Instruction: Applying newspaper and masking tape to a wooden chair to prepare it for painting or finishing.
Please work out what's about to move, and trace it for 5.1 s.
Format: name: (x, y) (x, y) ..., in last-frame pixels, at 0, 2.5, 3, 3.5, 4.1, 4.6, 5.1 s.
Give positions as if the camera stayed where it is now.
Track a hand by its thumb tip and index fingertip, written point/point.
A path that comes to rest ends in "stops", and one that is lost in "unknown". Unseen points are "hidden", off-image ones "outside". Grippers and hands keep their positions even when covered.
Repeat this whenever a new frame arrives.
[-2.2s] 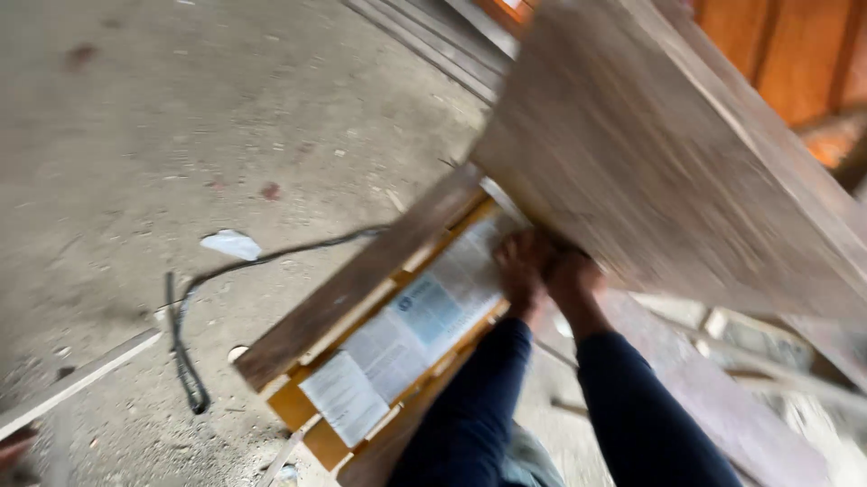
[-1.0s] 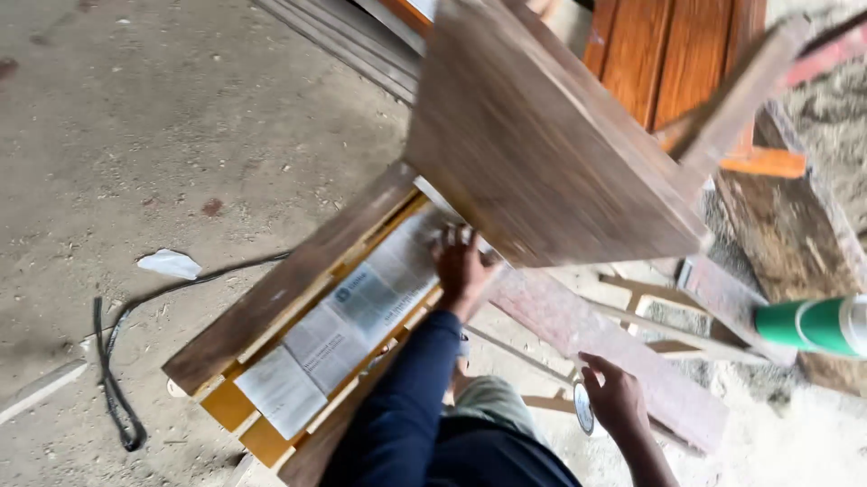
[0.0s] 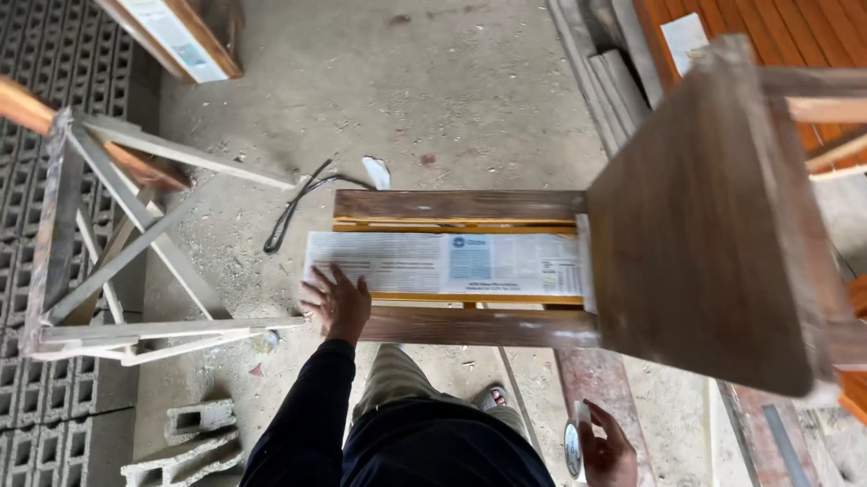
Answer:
roll of masking tape: (574, 449) hidden hidden (371, 325) (412, 327) (400, 398) (372, 339)
left hand: (367, 276)/(339, 257) (362, 284)/(378, 259) unknown

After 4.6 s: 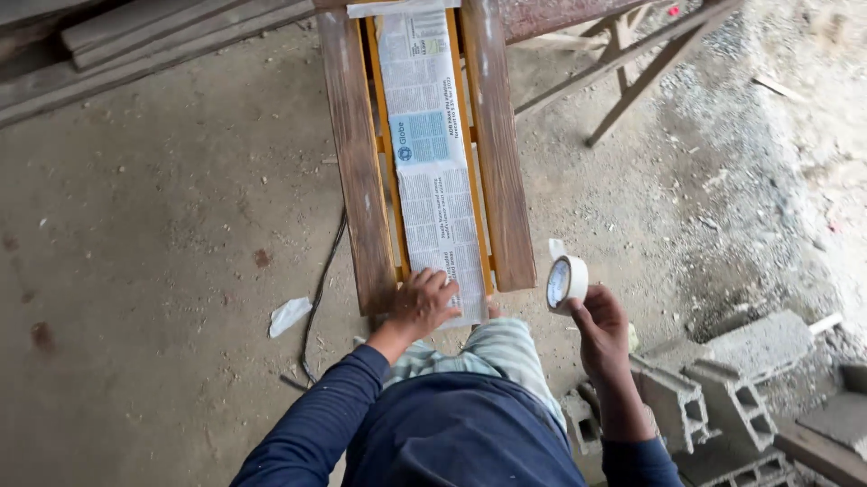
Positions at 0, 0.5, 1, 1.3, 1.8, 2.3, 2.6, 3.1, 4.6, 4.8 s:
roll of masking tape: (566, 283) (517, 332) (502, 299) (498, 258) (500, 89) hidden hidden hidden hidden hidden
left hand: (460, 311)/(453, 285) (495, 276)/(497, 251) (501, 276)/(497, 275) (490, 217)/(494, 210) (476, 14)/(472, 16) (469, 13)/(465, 17) (468, 14)/(464, 20) (468, 13)/(464, 18) (458, 27)/(465, 4) (470, 25)/(464, 6)
right hand: (571, 303)/(568, 298) (524, 365)/(516, 351) (502, 312)/(510, 314) (493, 282)/(511, 240) (493, 92)/(510, 68) (494, 58)/(489, 48) (495, 58)/(489, 54) (498, 61)/(490, 47) (497, 67)/(487, 52) (496, 70)/(488, 50)

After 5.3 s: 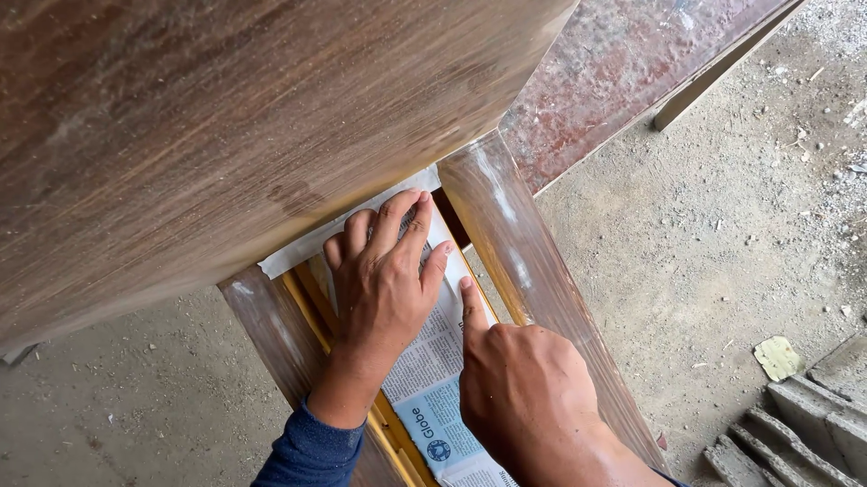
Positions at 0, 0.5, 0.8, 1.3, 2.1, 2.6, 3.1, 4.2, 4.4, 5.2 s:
roll of masking tape: hidden hidden hidden (528, 376) hidden hidden hidden (555, 443) (552, 440) (554, 435)
left hand: (449, 246)/(424, 199) (450, 243)/(425, 192) (450, 247)/(422, 191) (457, 255)/(423, 181) (485, 260)/(434, 179) (487, 259)/(433, 178) (496, 273)/(437, 176) (511, 306)/(468, 191) (508, 305)/(468, 191) (510, 303)/(478, 188)
right hand: (489, 362)/(477, 275) (488, 365)/(476, 272) (489, 362)/(476, 271) (502, 420)/(503, 349) (522, 406)/(519, 340) (524, 404)/(519, 338) (515, 398)/(518, 332) (504, 469)/(523, 395) (503, 462)/(524, 393) (509, 459)/(531, 386)

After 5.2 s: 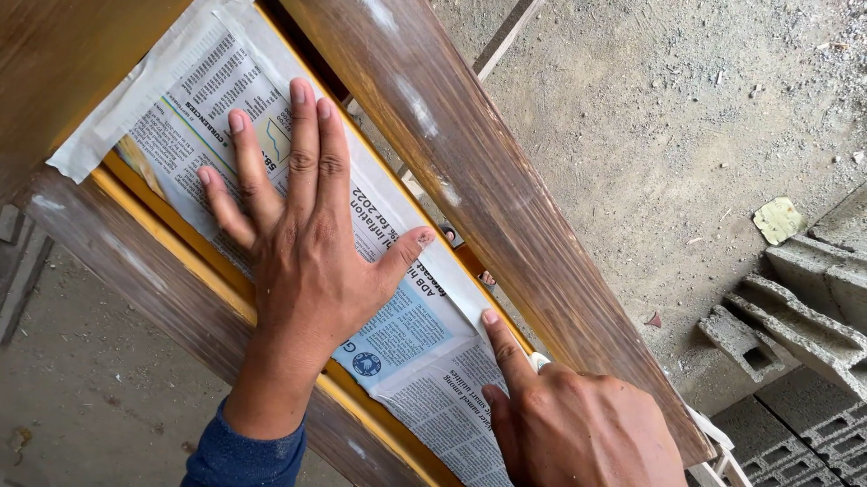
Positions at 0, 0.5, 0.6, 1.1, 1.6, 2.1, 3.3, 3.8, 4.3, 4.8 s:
roll of masking tape: (538, 364) (518, 374) (515, 375) (555, 356) (559, 351) hidden (555, 355) (555, 349) (543, 334) (571, 363)
left hand: (427, 234)/(321, 108) (466, 294)/(372, 193) (451, 274)/(361, 184) (430, 233)/(314, 140) (451, 251)/(365, 172) (457, 250)/(370, 169) (445, 241)/(355, 166) unknown
right hand: (490, 406)/(502, 318) (490, 395)/(502, 310) (497, 403)/(496, 314) (520, 409)/(509, 333) (526, 388)/(521, 323) (528, 370)/(519, 308) (519, 396)/(510, 326) (517, 376)/(512, 314) (502, 358)/(504, 298) (525, 402)/(519, 339)

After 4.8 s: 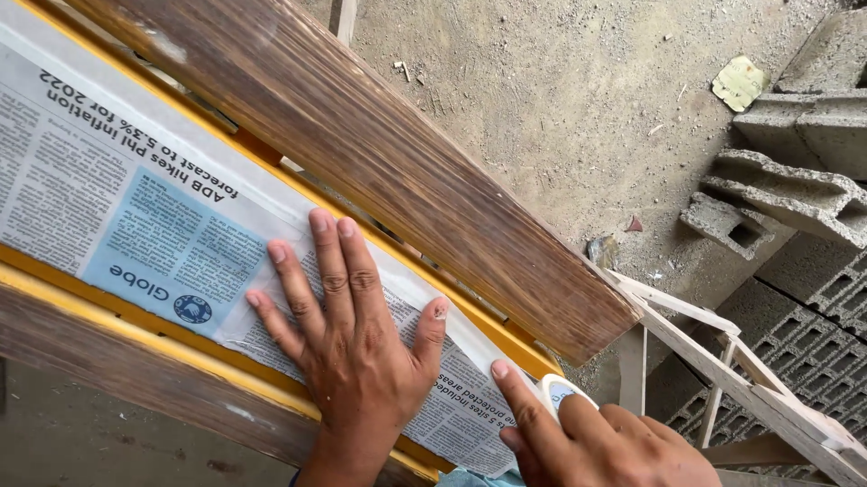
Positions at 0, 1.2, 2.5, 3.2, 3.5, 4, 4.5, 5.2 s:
roll of masking tape: (565, 398) hidden (554, 377) (549, 376) (556, 373) (572, 365) (580, 354) (568, 324)
left hand: (437, 297)/(341, 226) (462, 290)/(351, 210) (452, 286)/(311, 199) (457, 288)/(312, 193) (470, 323)/(322, 238) (543, 376)/(414, 308) (561, 363)/(442, 317) (543, 340)/(431, 316)
right hand: (520, 445)/(508, 375) (520, 408)/(513, 356) (530, 423)/(513, 351) (521, 413)/(503, 337) (523, 406)/(521, 339) (566, 389)/(547, 360) (572, 376)/(568, 355) (534, 346)/(537, 333)

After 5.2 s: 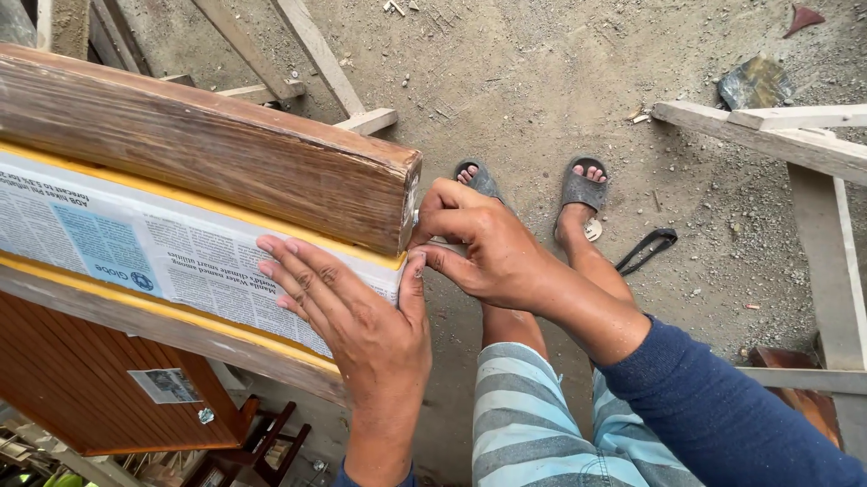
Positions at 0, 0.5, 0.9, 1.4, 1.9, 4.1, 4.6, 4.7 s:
roll of masking tape: (448, 237) (443, 219) (456, 229) (645, 288) outside hidden hidden hidden
left hand: (423, 255)/(292, 237) (410, 257)/(289, 246) (405, 263)/(282, 250) (392, 304)/(254, 291) outside unknown
right hand: (415, 261)/(420, 248) (420, 267)/(418, 256) (428, 285)/(428, 286) (644, 294)/(650, 289) outside outside outside outside

